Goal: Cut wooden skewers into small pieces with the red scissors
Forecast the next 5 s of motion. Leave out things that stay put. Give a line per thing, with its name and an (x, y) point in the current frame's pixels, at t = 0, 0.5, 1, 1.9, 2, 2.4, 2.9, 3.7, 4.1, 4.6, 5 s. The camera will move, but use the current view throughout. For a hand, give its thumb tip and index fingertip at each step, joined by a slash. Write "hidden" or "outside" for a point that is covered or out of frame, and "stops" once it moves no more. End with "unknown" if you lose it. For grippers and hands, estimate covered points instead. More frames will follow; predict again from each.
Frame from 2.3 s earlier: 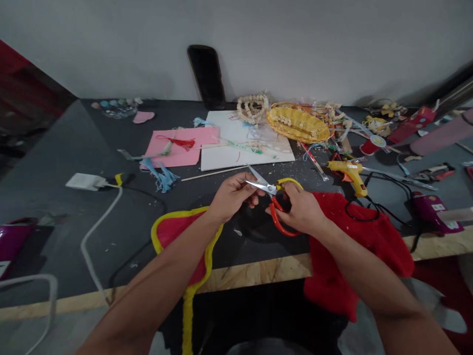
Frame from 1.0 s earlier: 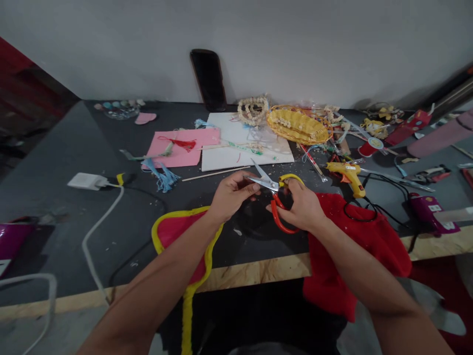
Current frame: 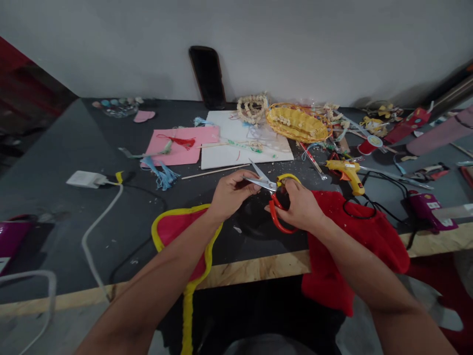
right hand: (266, 205)/(278, 187) (267, 209)/(276, 190) (266, 208)/(277, 185) (268, 207)/(273, 174) (268, 207)/(273, 175) (268, 208)/(274, 177) (267, 210)/(269, 177) stops

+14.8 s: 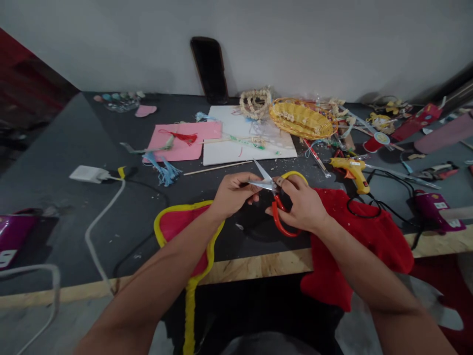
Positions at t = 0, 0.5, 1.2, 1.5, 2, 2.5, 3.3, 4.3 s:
left hand: (265, 187)/(263, 186) (264, 189)/(263, 190) (265, 187)/(264, 191) (265, 186)/(265, 190) (266, 184)/(263, 192) (265, 189)/(262, 197) (265, 189)/(264, 192) (266, 186)/(265, 189)

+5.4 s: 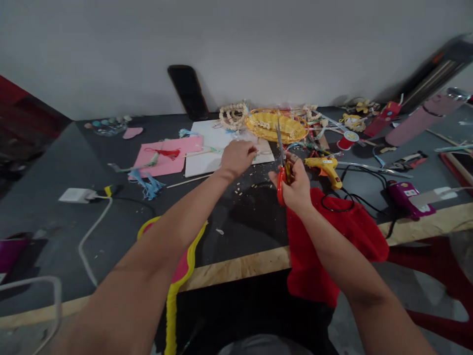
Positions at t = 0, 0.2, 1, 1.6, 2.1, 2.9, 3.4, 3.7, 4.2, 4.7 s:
scissors with red and yellow handles: (283, 161) (285, 159) (275, 170) (254, 192) (253, 192) stops
left hand: (255, 154)/(255, 154) (259, 153)/(257, 153) (239, 180)/(242, 181) (234, 190)/(237, 185) (235, 190)/(237, 188) (238, 189)/(237, 191) (239, 190)/(238, 190) (238, 192)/(237, 190) stops
right hand: (269, 172)/(281, 154) (271, 169)/(283, 152) (263, 180)/(272, 160) (250, 208)/(250, 183) (249, 208)/(249, 186) (245, 211)/(248, 186) stops

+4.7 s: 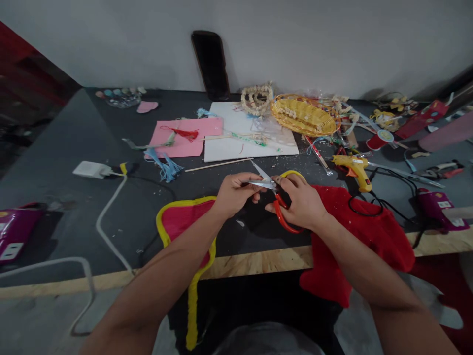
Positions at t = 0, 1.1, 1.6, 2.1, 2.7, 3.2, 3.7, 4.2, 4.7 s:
scissors with red and yellow handles: (276, 187) (275, 188) (276, 189) (275, 189) (279, 187) (326, 156) (323, 153) (325, 152) (285, 178)
left hand: (266, 186)/(263, 185) (265, 190)/(264, 189) (267, 187)/(264, 187) (265, 190)/(264, 191) (260, 177)/(257, 179) (252, 175)/(256, 174) (259, 181)/(262, 178) (270, 183)/(270, 184) (269, 171)/(259, 165)
right hand: (267, 206)/(271, 180) (267, 208)/(271, 179) (267, 206)/(271, 181) (267, 206)/(270, 180) (273, 203)/(275, 174) (307, 165)/(326, 141) (306, 163)/(318, 147) (310, 161)/(323, 142) (279, 195)/(283, 169)

